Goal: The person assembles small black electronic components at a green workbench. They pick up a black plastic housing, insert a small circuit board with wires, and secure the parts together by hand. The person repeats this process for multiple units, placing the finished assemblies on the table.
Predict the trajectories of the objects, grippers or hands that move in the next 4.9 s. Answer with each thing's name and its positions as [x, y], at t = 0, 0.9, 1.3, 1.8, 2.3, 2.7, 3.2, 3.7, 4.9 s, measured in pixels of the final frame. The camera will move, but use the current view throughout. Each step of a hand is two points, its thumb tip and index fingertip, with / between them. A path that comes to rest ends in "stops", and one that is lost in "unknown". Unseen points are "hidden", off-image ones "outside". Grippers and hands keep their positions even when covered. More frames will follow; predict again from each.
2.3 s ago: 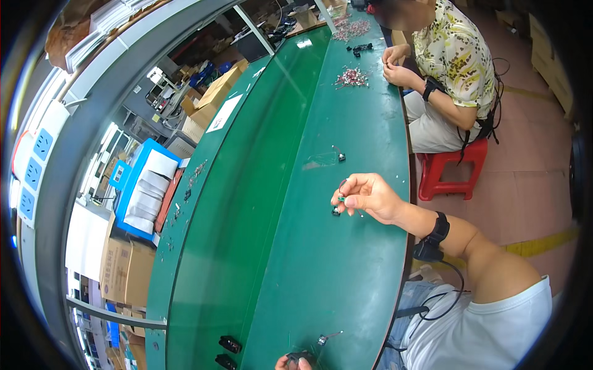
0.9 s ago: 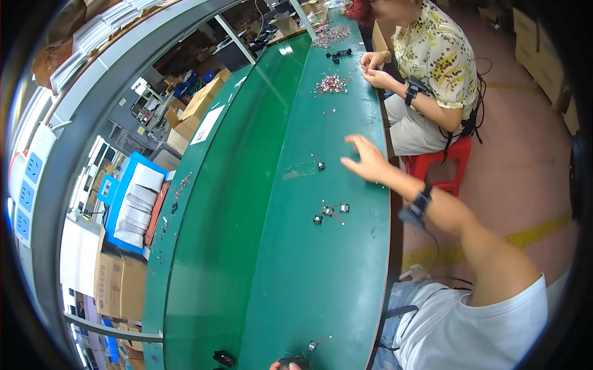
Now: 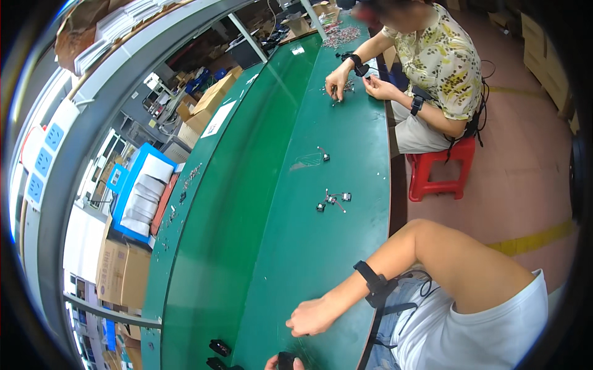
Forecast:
black plastic housing: [286, 362] [297, 352] [289, 352] [274, 366] [266, 367] outside outside [281, 364] [299, 362]
small wired circuit board: [295, 329] [287, 338] [293, 340] [287, 349] [291, 352] [297, 363] [300, 364] hidden hidden
left hand: [296, 358]/[276, 357] [290, 346]/[287, 343] [303, 344]/[296, 341] [302, 348]/[293, 338] [300, 345]/[288, 339] [276, 357]/[293, 349] [277, 355]/[297, 349] [282, 350]/[300, 344] [272, 361]/[279, 354]
right hand: [315, 335]/[307, 331] [286, 344]/[285, 343] [303, 338]/[293, 342] [299, 346]/[288, 342] [301, 346]/[296, 343] [314, 357]/[307, 355] [317, 359]/[311, 356] [318, 362]/[316, 359] [322, 369]/[310, 368]

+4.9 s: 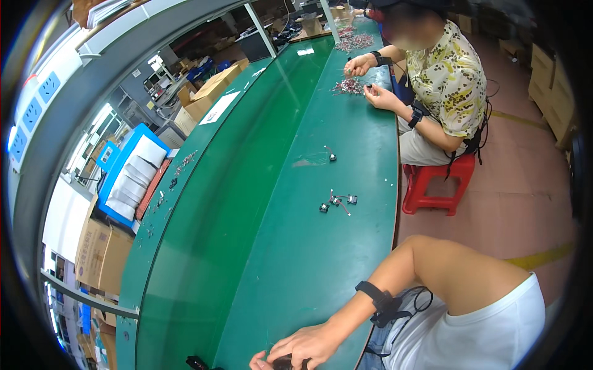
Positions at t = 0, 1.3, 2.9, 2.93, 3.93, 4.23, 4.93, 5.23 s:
black plastic housing: [288, 364] [210, 273] [192, 309] stops
black plastic housing: hidden outside outside outside [272, 339] [272, 335] [273, 334] [278, 332]
small wired circuit board: [323, 208] [323, 208] [287, 310] [285, 312] [290, 325] [291, 324] [292, 325] [289, 336]
left hand: [256, 360]/[264, 353] outside [270, 366]/[243, 360] outside/[245, 368] [299, 338]/[260, 327] [302, 335]/[258, 326] [300, 332]/[262, 326] [307, 331]/[268, 323]
right hand: outside/[297, 369] [222, 282]/[216, 275] [296, 310]/[286, 310] [293, 313]/[284, 314] [301, 322]/[292, 321] [304, 323]/[297, 318] [304, 322]/[302, 316] [300, 332]/[297, 328]

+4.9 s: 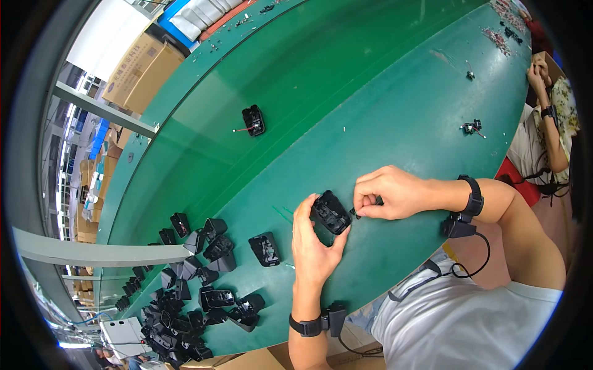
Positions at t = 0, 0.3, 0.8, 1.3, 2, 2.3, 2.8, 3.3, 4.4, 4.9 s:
black plastic housing: [253, 120] [253, 120] [253, 120] [253, 120] [253, 120] [253, 120] [253, 120] [202, 199] [200, 204] [200, 204]
black plastic housing: [331, 213] [340, 213] [351, 217] [347, 233] [346, 232] [308, 219] [254, 125] [260, 134] stops
black plastic housing: [265, 249] [265, 249] [265, 249] [265, 249] [265, 249] [265, 249] [266, 237] [264, 233] [305, 224] [299, 224]
small wired circuit board: [355, 213] [351, 226] [353, 227] hidden hidden hidden hidden hidden hidden hidden
small wired circuit board: [468, 128] [468, 128] [468, 128] [468, 128] [468, 128] [468, 128] [468, 128] [468, 128] [391, 147] [330, 208]
small wired circuit board: [477, 125] [477, 125] [477, 125] [477, 125] [477, 125] [477, 125] [477, 125] [477, 125] [402, 146] [351, 211]
left hand: [346, 226]/[312, 194] [354, 229]/[323, 195] [363, 234]/[333, 194] [369, 234]/[336, 194] [363, 229]/[342, 208] [336, 225]/[296, 198] [279, 227]/[253, 215] [277, 222]/[256, 216] [320, 230]/[292, 198] [314, 221]/[283, 199]
right hand: [362, 215]/[364, 207] [356, 227]/[358, 220] [360, 229]/[356, 222] [367, 238]/[356, 231] [366, 218]/[362, 226] [334, 208]/[329, 203] [265, 144]/[260, 125] [227, 192]/[208, 172] [388, 161]/[381, 146] [336, 201]/[324, 193]

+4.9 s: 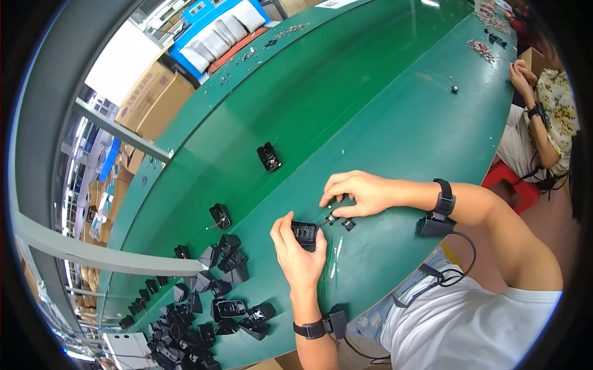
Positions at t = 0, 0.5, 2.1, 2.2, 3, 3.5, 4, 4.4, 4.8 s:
black plastic housing: [305, 235] [309, 231] [330, 231] [328, 232] [324, 226] [327, 224] [333, 227] [347, 214] [339, 230]
small wired circuit board: [332, 218] [341, 205] [334, 206] [333, 205] [331, 230] [335, 226] hidden hidden hidden
left hand: [319, 233]/[291, 213] [327, 233]/[294, 212] [335, 240]/[316, 222] [336, 239]/[314, 221] [344, 235]/[300, 209] [350, 234]/[310, 210] [350, 233]/[310, 207] [354, 229]/[318, 195] [352, 237]/[308, 208]
right hand: [337, 214]/[327, 207] [345, 209]/[340, 207] [325, 214]/[325, 211] [325, 213]/[327, 210] [337, 230]/[333, 225] [339, 230]/[340, 223] [355, 218]/[354, 213] [369, 213]/[363, 209] [364, 236]/[349, 227]

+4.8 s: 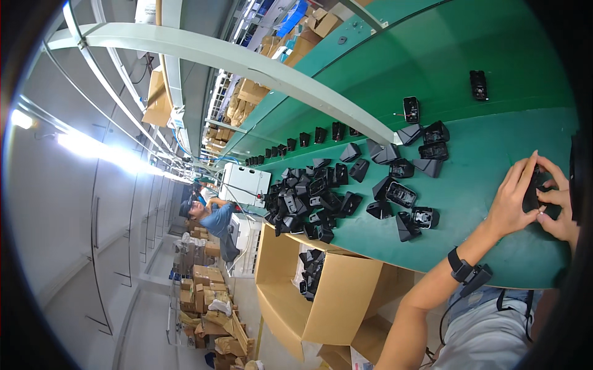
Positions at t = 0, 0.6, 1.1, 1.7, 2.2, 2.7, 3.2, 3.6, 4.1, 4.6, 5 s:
black plastic housing: [537, 192] [567, 200] [563, 195] [562, 198] [560, 197] [559, 206] [570, 183] [537, 120] [520, 78] [541, 79] [541, 79]
black plastic housing: [400, 194] [400, 194] [400, 194] [400, 194] [400, 194] [400, 194] [400, 194] [400, 194] [401, 183] [458, 154] [541, 183]
small wired circuit board: hidden hidden hidden hidden hidden hidden hidden [542, 192] [542, 192] [542, 188] [552, 173]
left hand: [533, 208]/[530, 150] [538, 198]/[533, 151] [534, 196]/[533, 154] [534, 198]/[533, 156] [534, 199]/[531, 155] [533, 201]/[529, 157] [538, 195]/[536, 162] [493, 167]/[486, 149] [441, 167]/[425, 153] [469, 170]/[458, 158] [541, 204]/[536, 161]
right hand: [541, 218]/[538, 197] [530, 199]/[530, 192] [521, 186]/[522, 195] [520, 186]/[521, 196] [521, 186]/[516, 190] [522, 205]/[520, 200] [548, 182]/[543, 187] [534, 138]/[535, 124] [519, 98]/[516, 83] [538, 200]/[547, 182] [555, 179]/[555, 171]

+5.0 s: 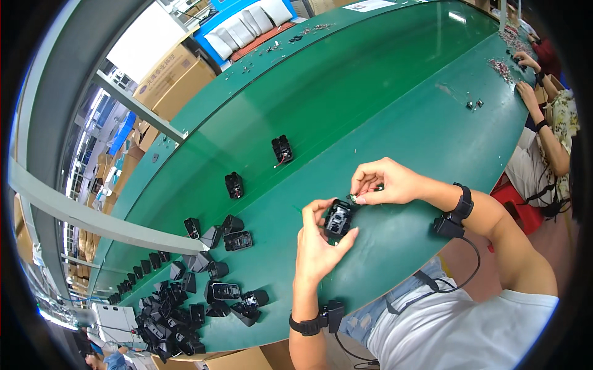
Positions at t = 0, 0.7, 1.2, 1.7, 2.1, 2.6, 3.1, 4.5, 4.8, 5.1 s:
black plastic housing: [338, 219] [336, 212] [342, 218] [343, 220] [345, 221] [344, 219] [343, 216] [304, 143] stops
small wired circuit board: [355, 198] [356, 209] [351, 228] [353, 232] [352, 236] hidden hidden hidden hidden hidden
pair of small wired circuit boards: [474, 105] [474, 105] [474, 105] [474, 105] [474, 105] [474, 105] [474, 105] [472, 101] [415, 125] [339, 179]
left hand: [355, 230]/[328, 204] [339, 227]/[327, 202] [333, 224]/[338, 203] [329, 222]/[342, 203] [331, 225]/[346, 206] [322, 212]/[326, 191] [326, 216]/[335, 199] [251, 234]/[238, 231] [245, 234]/[236, 237] [250, 225]/[238, 227]
right hand: [359, 201]/[356, 195] [363, 209]/[357, 203] [358, 230]/[355, 223] [358, 230]/[355, 225] [357, 234]/[355, 231] [361, 246]/[354, 232] [362, 222]/[355, 227] [462, 101]/[464, 95] [406, 133]/[398, 127] [334, 187]/[326, 180]

